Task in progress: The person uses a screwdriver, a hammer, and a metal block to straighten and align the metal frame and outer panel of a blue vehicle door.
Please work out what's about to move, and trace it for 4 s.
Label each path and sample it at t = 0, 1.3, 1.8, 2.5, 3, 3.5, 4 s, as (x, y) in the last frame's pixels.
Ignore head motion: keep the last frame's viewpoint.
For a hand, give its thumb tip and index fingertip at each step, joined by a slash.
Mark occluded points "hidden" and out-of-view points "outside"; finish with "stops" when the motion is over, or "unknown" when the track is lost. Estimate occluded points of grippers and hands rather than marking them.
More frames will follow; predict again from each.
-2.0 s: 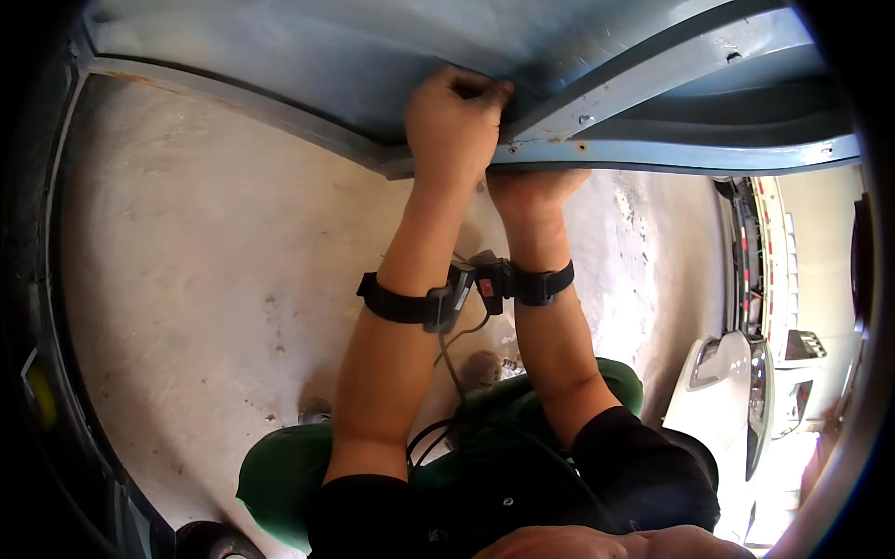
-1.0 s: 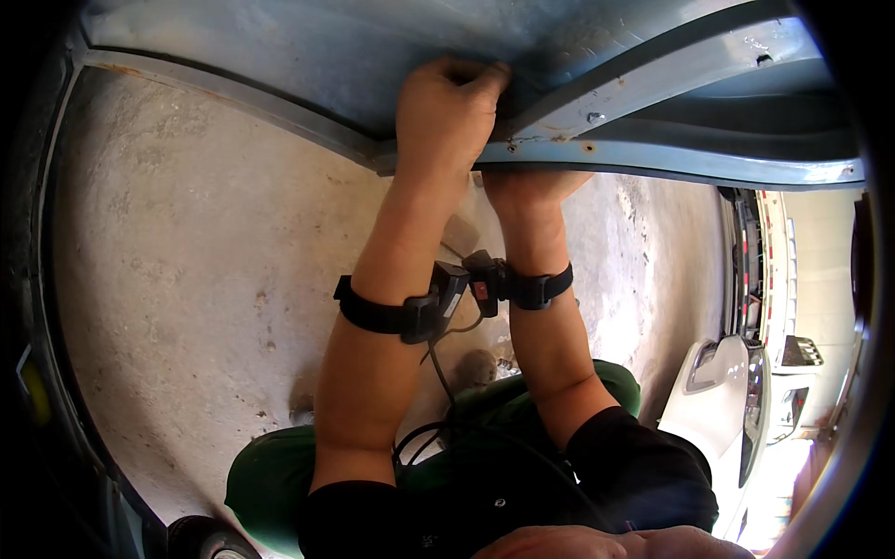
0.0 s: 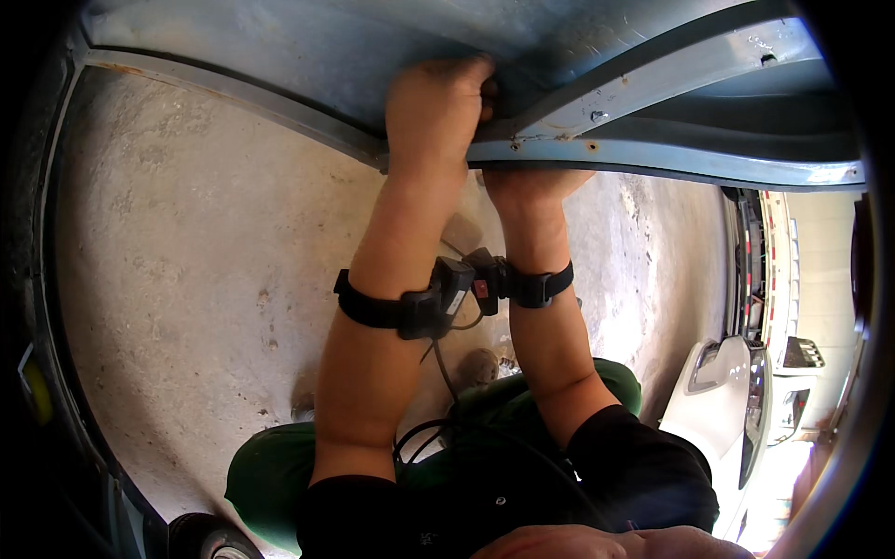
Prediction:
red and black screwdriver: hidden hidden (415, 298) (479, 150) (472, 89) (486, 90) (495, 58)
blue vehicle door: (447, 49) (365, 28) (349, 17) (328, 4) outside stops
left hand: (493, 61)/(494, 71) (454, 96)/(428, 78) (422, 95)/(426, 73) (421, 92)/(427, 72) (447, 77)/(466, 69) (490, 92)/(490, 60) (526, 81)/(520, 31)
right hand: (602, 119)/(547, 69) (376, 297)/(373, 285) (410, 263)/(416, 261) (493, 97)/(475, 109) (499, 36)/(480, 52) (499, 30)/(484, 50) (518, 12)/(495, 29)

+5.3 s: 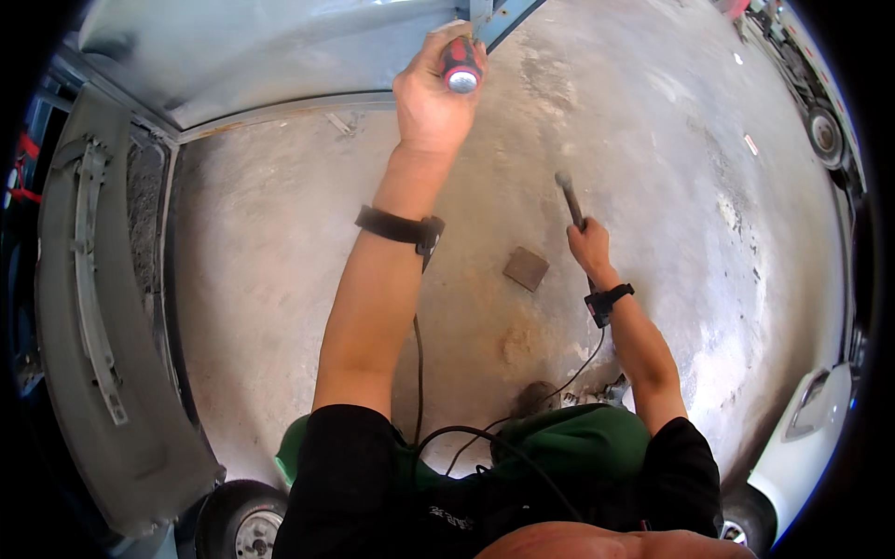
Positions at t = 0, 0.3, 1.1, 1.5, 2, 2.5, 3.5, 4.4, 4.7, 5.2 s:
red and black screwdriver: (460, 66) (482, 54) (486, 54) (490, 52) (490, 63) (495, 84) (493, 83) (487, 83) stops
metal hammer: (575, 210) (585, 156) (466, 165) (470, 143) (539, 160) (517, 184) (511, 190) (495, 191) (494, 192) (490, 196)
left hand: (485, 52)/(468, 33) (494, 43)/(476, 26) (496, 41)/(478, 23) (503, 49)/(484, 22) (499, 64)/(488, 36) (502, 80)/(495, 57) (498, 64)/(490, 51) stops
right hand: (576, 228)/(582, 230) (578, 186)/(583, 194) (534, 207)/(530, 203) (511, 191)/(515, 195) (548, 168)/(555, 181) (521, 197)/(531, 198) (517, 205)/(523, 207) (504, 205)/(511, 207) (503, 204)/(508, 209) (501, 206)/(505, 211)

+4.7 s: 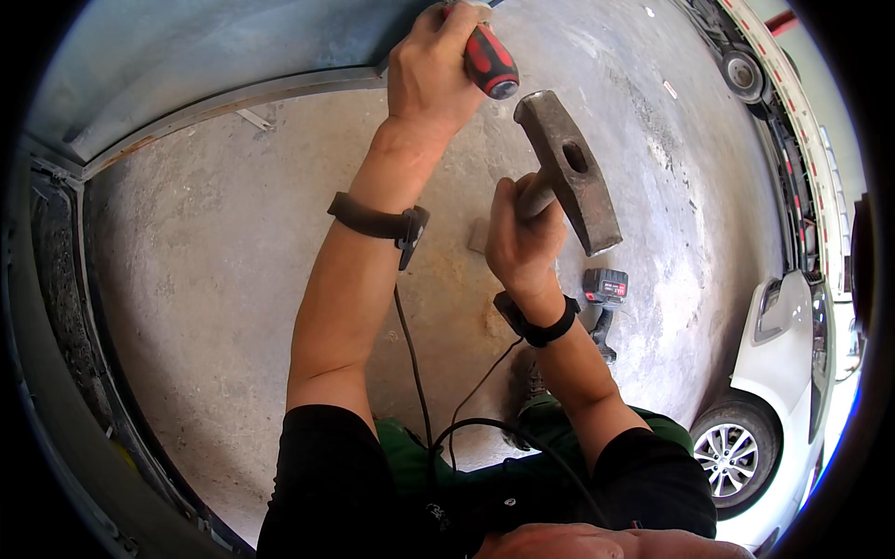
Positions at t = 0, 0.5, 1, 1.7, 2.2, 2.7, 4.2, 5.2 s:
red and black screwdriver: (485, 56) (482, 55) (478, 31) (486, 42) (476, 46) (449, 46) (476, 39) (484, 23)
metal hammer: (552, 182) (548, 185) (570, 197) (609, 167) (566, 154) (555, 178) (536, 166) (589, 211)
left hand: (497, 34)/(492, 12) (498, 37)/(492, 14) (484, 24)/outside (477, 42)/(480, 16) (484, 31)/(477, 9) (467, 29)/(469, 11) (492, 12)/outside (496, 7)/outside
right hand: (502, 186)/(513, 191) (500, 189)/(510, 194) (514, 191)/(525, 203) (532, 157)/(543, 162) (514, 165)/(527, 162) (506, 181)/(517, 187) (491, 164)/(495, 153) (534, 175)/(534, 168)

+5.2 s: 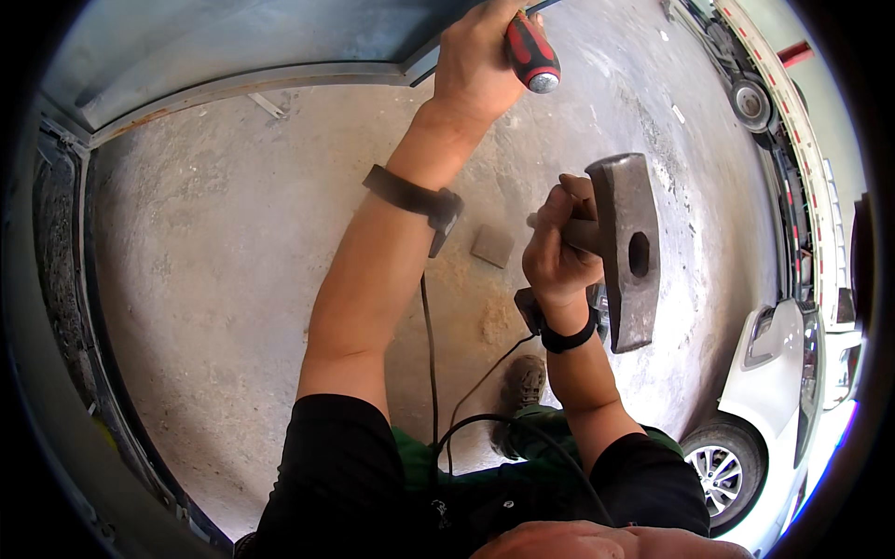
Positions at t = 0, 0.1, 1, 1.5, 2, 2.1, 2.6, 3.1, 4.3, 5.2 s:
red and black screwdriver: (527, 48) (524, 49) (512, 80) (494, 99) (468, 95) (459, 93) (456, 92) (450, 53) (463, 45) (465, 86)
metal hammer: (604, 240) (594, 231) (580, 170) (564, 167) (534, 199) (535, 200) (541, 221) (622, 343) (641, 343) (507, 194)
left hand: (540, 33)/outside (538, 31)/outside (521, 55)/(516, 36) (509, 66)/(507, 44) (483, 57)/(477, 40) (474, 53)/(469, 36) (467, 54)/(464, 37) (455, 35)/(451, 18) (471, 30)/(465, 3) (474, 54)/(471, 42)
right hand: (555, 200)/(557, 194) (551, 197)/(552, 189) (539, 170)/(539, 168) (524, 171)/(523, 168) (496, 187)/(492, 179) (495, 189)/(490, 180) (496, 199)/(488, 187) (573, 269)/(581, 229) (605, 291)/(611, 247) (491, 193)/(489, 205)

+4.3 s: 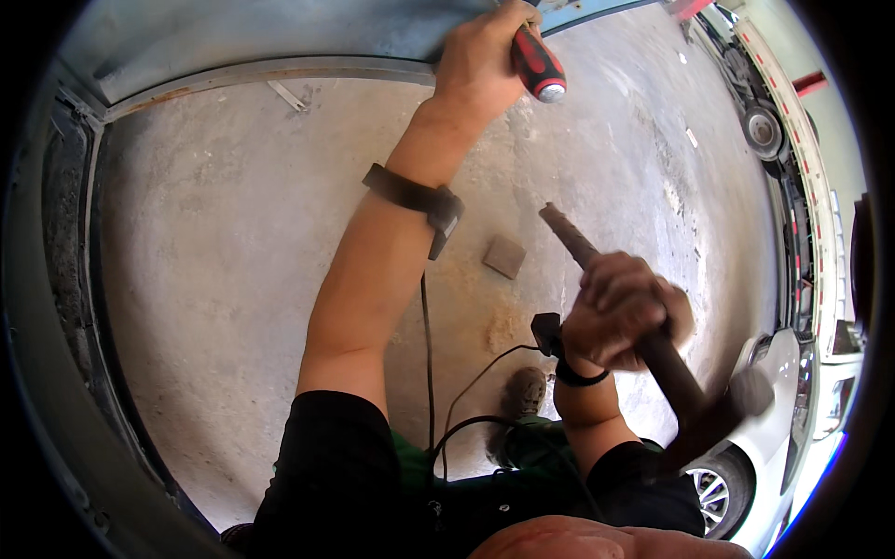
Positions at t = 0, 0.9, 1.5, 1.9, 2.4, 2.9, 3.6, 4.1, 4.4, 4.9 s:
red and black screwdriver: (533, 59) (525, 99) (552, 97) (537, 84) (540, 97) (541, 76) (565, 70) (496, 125) (439, 103) (363, 89)
metal hammer: (668, 370) (543, 211) (549, 204) (545, 204) (547, 211) (573, 220) (602, 231) (485, 272) (545, 191) (545, 191)
blue vehicle door: (294, 31) (294, 31) (294, 31) (294, 31) (294, 31) (294, 31) (294, 31) outside outside outside
left hand: (543, 46)/(543, 18) (539, 69)/(538, 57) (567, 62)/(563, 52) (555, 48)/(552, 40) (564, 61)/(559, 50) (571, 53)/(564, 33) (582, 47)/(572, 33) (506, 109)/(481, 104) (461, 89)/(449, 91) (411, 96)/(412, 65)
right hand: (642, 317)/(654, 277) (523, 208)/(519, 219) (525, 206)/(523, 217) (521, 204)/(517, 219) (522, 208)/(517, 223) (546, 210)/(541, 224) (552, 219)/(551, 228) (480, 238)/(478, 254) (519, 108)/(518, 88) (524, 92)/(499, 40)

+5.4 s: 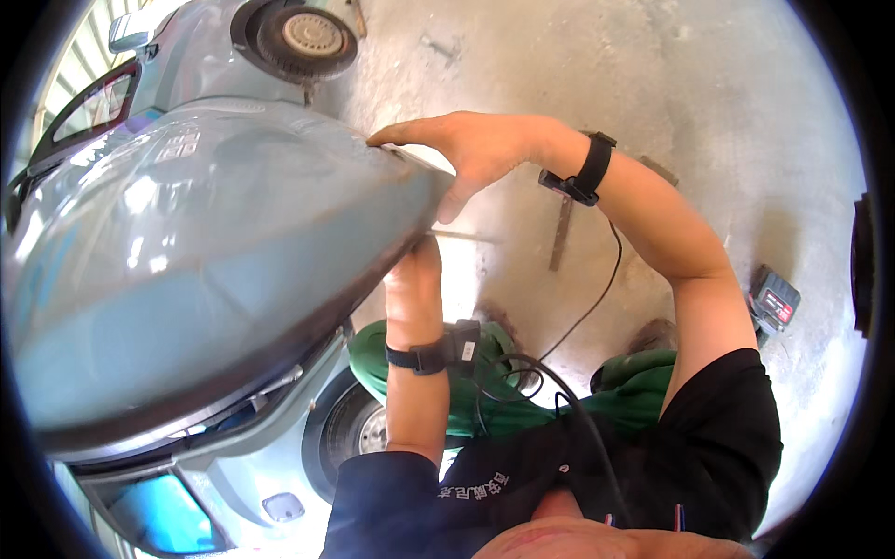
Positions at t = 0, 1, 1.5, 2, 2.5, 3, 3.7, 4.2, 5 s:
red and black screwdriver: (454, 235) (432, 307) (412, 307) (419, 299) (428, 304) (428, 299) (434, 304) hidden hidden
blue vehicle door: (210, 252) (229, 308) (229, 314) (227, 312) (229, 313) (230, 317) (233, 331) (229, 318) (230, 305)
left hand: (352, 203)/(374, 174) (360, 290)/(363, 265) (363, 296)/(365, 270) (360, 289)/(366, 263) (387, 283)/(374, 271) (385, 277)/(380, 279) (386, 289)/(373, 279) (391, 277)/(376, 267) (391, 272)/(382, 268)
right hand: (450, 212)/(384, 139) (410, 263)/(370, 187) (426, 276)/(386, 234) (398, 258)/(388, 230) (383, 246)/(417, 224) (336, 234)/(374, 222) (315, 263)/(339, 235) (328, 374)/(283, 263) (330, 279)/(317, 220)

